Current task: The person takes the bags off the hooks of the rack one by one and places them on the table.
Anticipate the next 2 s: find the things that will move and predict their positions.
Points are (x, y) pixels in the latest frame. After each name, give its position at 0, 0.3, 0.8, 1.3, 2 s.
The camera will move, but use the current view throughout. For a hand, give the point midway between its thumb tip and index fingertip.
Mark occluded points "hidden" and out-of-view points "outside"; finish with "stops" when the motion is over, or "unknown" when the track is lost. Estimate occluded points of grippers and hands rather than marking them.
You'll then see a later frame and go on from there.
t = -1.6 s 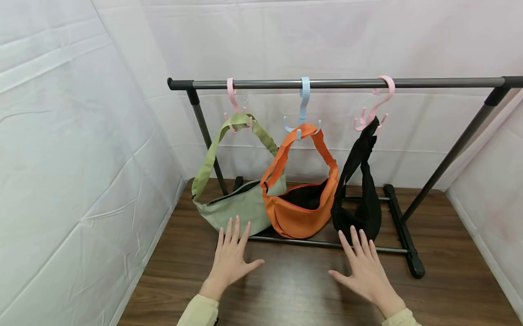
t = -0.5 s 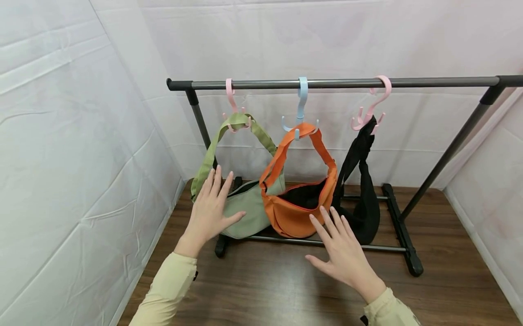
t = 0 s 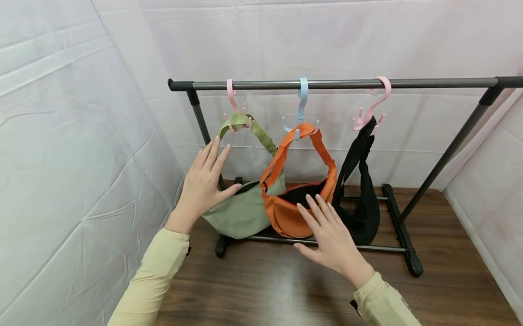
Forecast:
left hand: (232, 166) (230, 153) (231, 123) (233, 97) (231, 93)
right hand: (290, 221) (285, 215) (274, 206) (270, 198) (259, 179)

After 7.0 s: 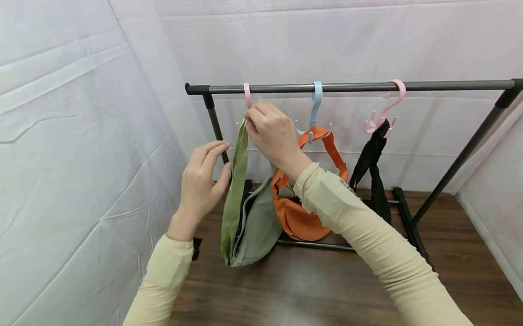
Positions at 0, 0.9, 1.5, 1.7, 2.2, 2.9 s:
sage green shoulder bag: (256, 226) (257, 223) (256, 224) (255, 224) (254, 224) (230, 225)
left hand: (225, 153) (221, 230) (230, 254) (234, 254) (233, 248) (192, 254)

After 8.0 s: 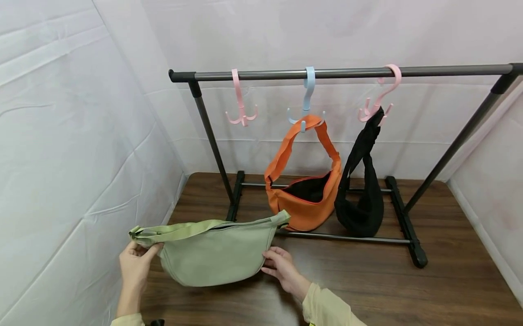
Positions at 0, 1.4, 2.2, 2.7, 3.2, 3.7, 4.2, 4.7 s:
sage green shoulder bag: (216, 254) (217, 252) (217, 252) (220, 252) (221, 252) (237, 249) stops
left hand: (159, 235) (167, 232) (168, 236) (172, 238) (171, 239) (177, 212) (218, 181) (265, 159)
right hand: (259, 247) (254, 245) (251, 248) (249, 250) (249, 252) (258, 247) (282, 214) (306, 187)

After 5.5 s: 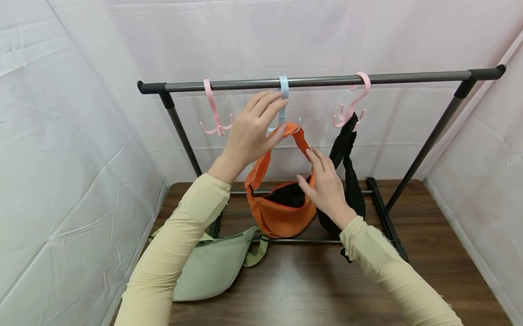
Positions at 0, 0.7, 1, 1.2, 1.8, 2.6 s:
left hand: (279, 114) (286, 93) (283, 89) stops
right hand: (296, 163) (296, 156) (295, 152) (294, 148) (291, 130) (294, 133)

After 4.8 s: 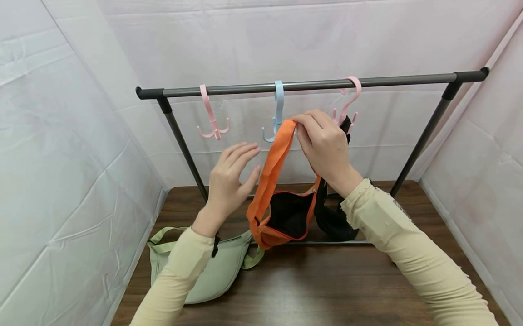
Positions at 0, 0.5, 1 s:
orange shoulder bag: (282, 219) (285, 230) (280, 235)
left hand: (256, 157) (258, 221) (259, 247)

